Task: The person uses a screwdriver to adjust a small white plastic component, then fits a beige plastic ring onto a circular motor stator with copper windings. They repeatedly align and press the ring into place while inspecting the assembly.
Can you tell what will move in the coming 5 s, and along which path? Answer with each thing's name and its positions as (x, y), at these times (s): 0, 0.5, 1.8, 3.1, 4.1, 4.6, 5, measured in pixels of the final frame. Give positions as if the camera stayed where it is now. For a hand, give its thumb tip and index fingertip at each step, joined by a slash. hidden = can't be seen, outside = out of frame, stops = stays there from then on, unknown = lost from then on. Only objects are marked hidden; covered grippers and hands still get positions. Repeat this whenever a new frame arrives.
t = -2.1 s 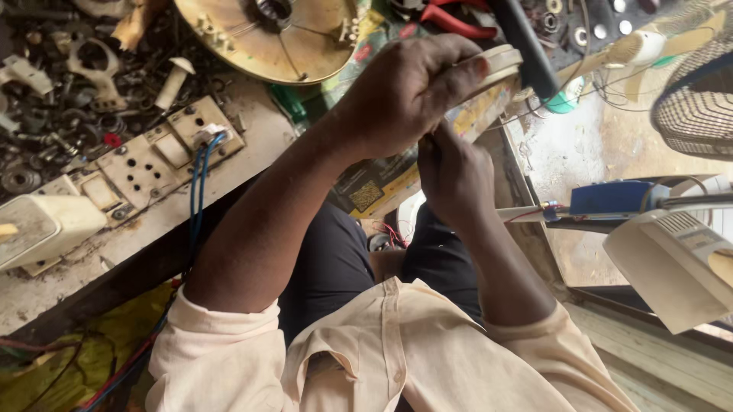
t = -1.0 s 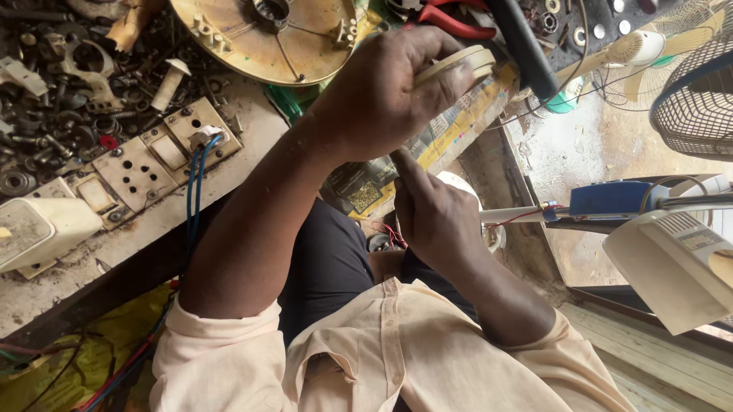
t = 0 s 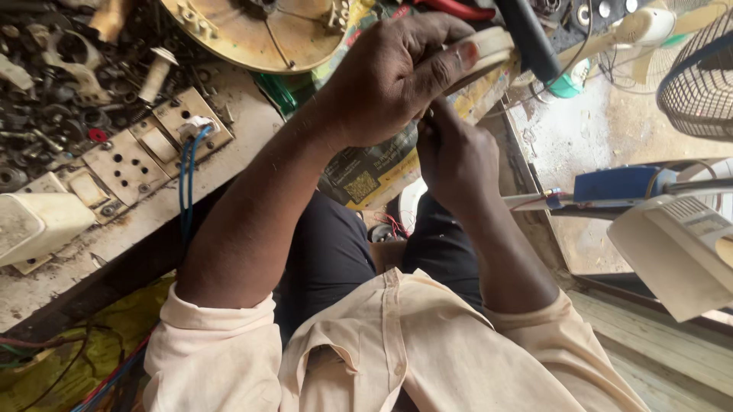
dark flat metal file: (431, 112) (413, 140) (419, 144) (404, 147) (414, 136) (414, 140) (413, 143)
left hand: (470, 58)/(481, 52) (474, 63)/(485, 55) (475, 73)/(467, 67) (472, 55)/(465, 61) (465, 56)/(461, 74) (479, 91)/(463, 65) (446, 82)/(456, 72)
right hand: (420, 124)/(421, 99) (408, 157)/(410, 128) (410, 150)/(413, 136) (405, 166)/(404, 125) (413, 150)/(409, 112) (408, 147)/(410, 143) (404, 153)/(408, 121)

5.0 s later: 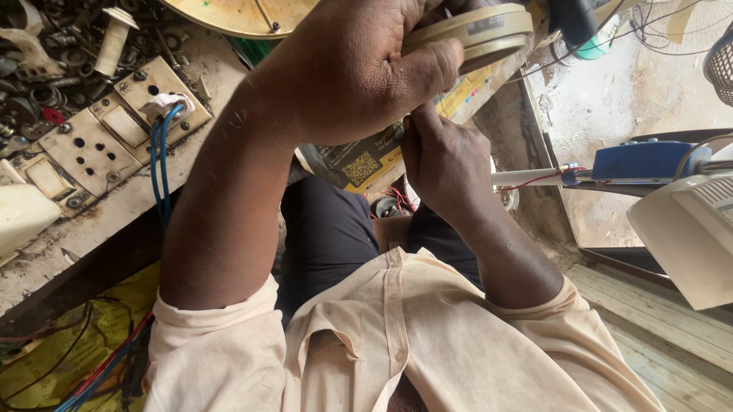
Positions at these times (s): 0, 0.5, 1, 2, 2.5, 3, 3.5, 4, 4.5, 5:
beige plastic ring: (472, 39) (492, 14) (497, 16) (491, 33) (486, 21) (465, 26) (466, 36) (472, 39) (524, 202) (589, 297)
dark flat metal file: (414, 122) (413, 127) hidden hidden hidden (423, 32) (447, 25) (459, 29) (504, 171) (547, 280)
left hand: (451, 52)/(463, 39) (494, 16)/(489, 33) (489, 23)/(454, 43) (490, 27)/outside outside outside/(443, 0) (436, 27)/(421, 49) (451, 26)/(417, 63) (508, 204)/(477, 206) (572, 304)/(543, 294)
right hand: (405, 132)/(411, 96) (413, 149)/(417, 95) (421, 110)/(420, 79) (423, 86)/(423, 68) (426, 78)/(427, 34) (425, 77)/(427, 24) (445, 65)/(454, 2) (453, 70)/(464, 5) (490, 211)/(507, 171) (529, 307)/(555, 279)

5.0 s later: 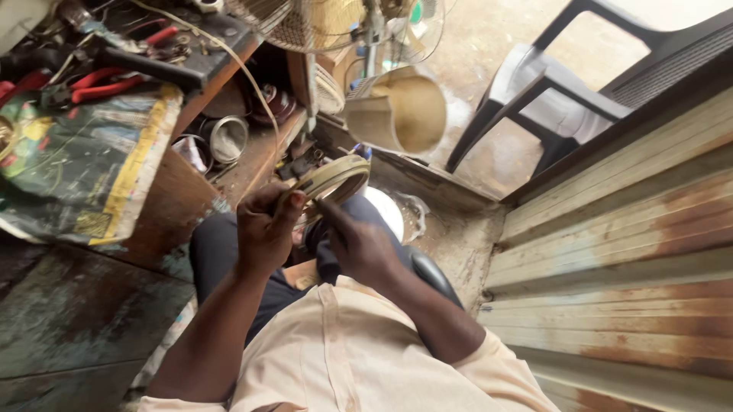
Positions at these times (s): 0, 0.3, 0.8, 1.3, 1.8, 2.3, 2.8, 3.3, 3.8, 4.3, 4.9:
beige plastic ring: (328, 189) (350, 209) (343, 210) (334, 208) (330, 205) (330, 208) (327, 209) (332, 212) (338, 221) (332, 209) (334, 210)
dark flat metal file: (315, 204) (331, 204) hidden hidden hidden hidden hidden (310, 207) (315, 204) hidden hidden
left hand: (299, 199)/(301, 212) (330, 222)/(327, 229) (319, 230)/(319, 228) (314, 226)/(313, 230) (311, 226)/(310, 224) (310, 225)/(308, 223) (308, 231)/(309, 228) (311, 233)/(309, 231) (323, 242)/(308, 244) (310, 233)/(309, 232) (311, 234)/(310, 234)
right hand: (331, 232)/(322, 199) (346, 240)/(339, 221) (352, 255)/(335, 219) (345, 257)/(335, 216) (339, 258)/(326, 222) (333, 266)/(323, 221) (340, 251)/(328, 214) (345, 263)/(335, 219) (347, 254)/(344, 236) (342, 260)/(334, 222) (346, 264)/(335, 225)

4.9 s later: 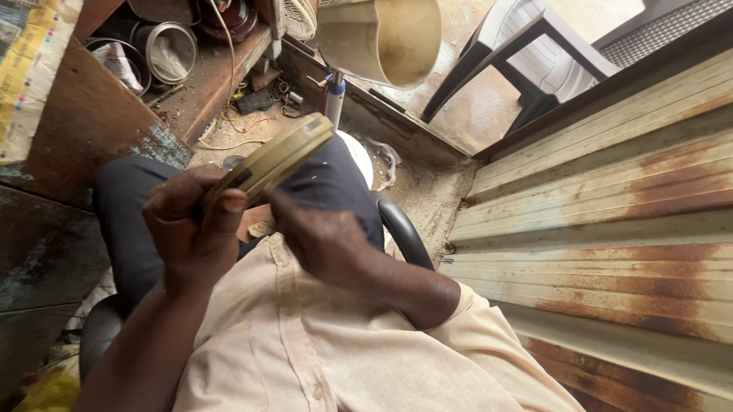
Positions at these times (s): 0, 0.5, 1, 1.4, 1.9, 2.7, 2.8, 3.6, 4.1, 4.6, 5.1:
beige plastic ring: (273, 162) (273, 175) (250, 177) (181, 215) outside outside outside outside outside outside outside
dark flat metal file: hidden hidden hidden (141, 204) (36, 149) outside outside outside outside outside outside
left hand: (239, 194)/(238, 191) (239, 214)/(237, 209) (233, 203)/(245, 199) (156, 237)/(176, 223) outside outside outside outside outside outside outside
right hand: (284, 228)/(272, 180) (279, 226)/(269, 180) (271, 236)/(248, 205) (213, 255)/(185, 230) (8, 146)/(1, 132) outside outside outside outside (1, 125)/outside (23, 93)/outside

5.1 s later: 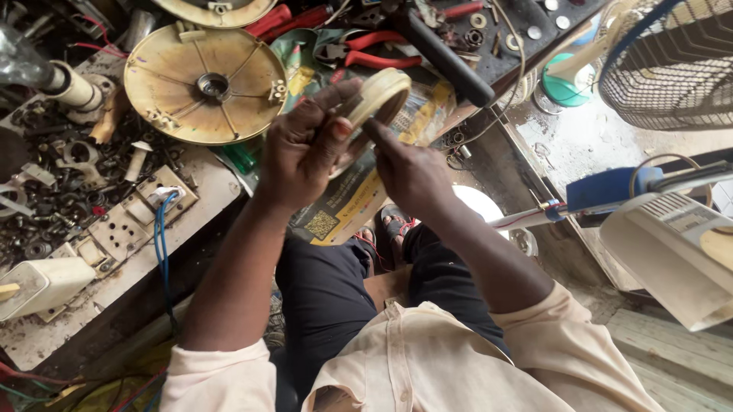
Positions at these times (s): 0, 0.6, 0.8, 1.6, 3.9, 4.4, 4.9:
beige plastic ring: (366, 118) (360, 125) (358, 136) (328, 122) (456, 126) (442, 176) (361, 104)
dark flat metal file: (369, 126) hidden hidden (448, 121) hidden hidden hidden
copper-wound motor stator in round housing: (215, 9) (215, 9) (215, 9) (215, 9) outside (347, 84) (333, 81)
left hand: (346, 124)/(355, 87) (331, 152)/(340, 114) (325, 151)/(337, 115) (280, 108)/(306, 75) outside (272, 21)/(271, 23) (283, 85)/(276, 34)
right hand: (379, 155)/(371, 119) (370, 198)/(359, 154) (380, 175)/(370, 136) (451, 166)/(466, 131) (459, 72)/(454, 57) (471, 148)/(463, 143) (395, 65)/(390, 54)

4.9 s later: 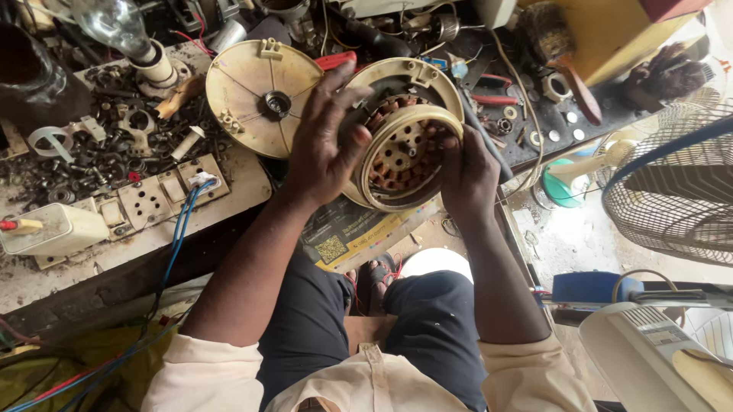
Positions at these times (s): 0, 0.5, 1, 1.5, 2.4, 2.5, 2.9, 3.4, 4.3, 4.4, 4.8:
beige plastic ring: (412, 158) (404, 148) (401, 145) (400, 143) (402, 142) (404, 142) (401, 141) (399, 142) (402, 141) (409, 141) (409, 141)
copper-wound motor stator in round housing: (404, 137) (390, 132) (386, 133) (385, 134) (380, 133) (379, 135) (377, 137) (377, 140) (401, 139) (408, 136) (410, 139)
left hand: (366, 130)/(369, 88) (380, 132)/(377, 101) (377, 123)/(368, 102) (373, 118)/(363, 104) (377, 120)/(365, 106) (378, 121)/(364, 106) (375, 119)/(362, 104) (372, 117)/(360, 108) (376, 133)/(364, 88) (382, 166)/(365, 88) (366, 203)/(367, 93)
right hand: (452, 136)/(448, 125) (449, 128)/(453, 128) (444, 123)/(452, 134) (441, 119)/(447, 126) (442, 122)/(450, 118) (440, 123)/(450, 119) (440, 122)/(447, 117) (448, 119)/(448, 118) (396, 201)/(468, 132) (400, 202)/(473, 125) (399, 202)/(467, 127)

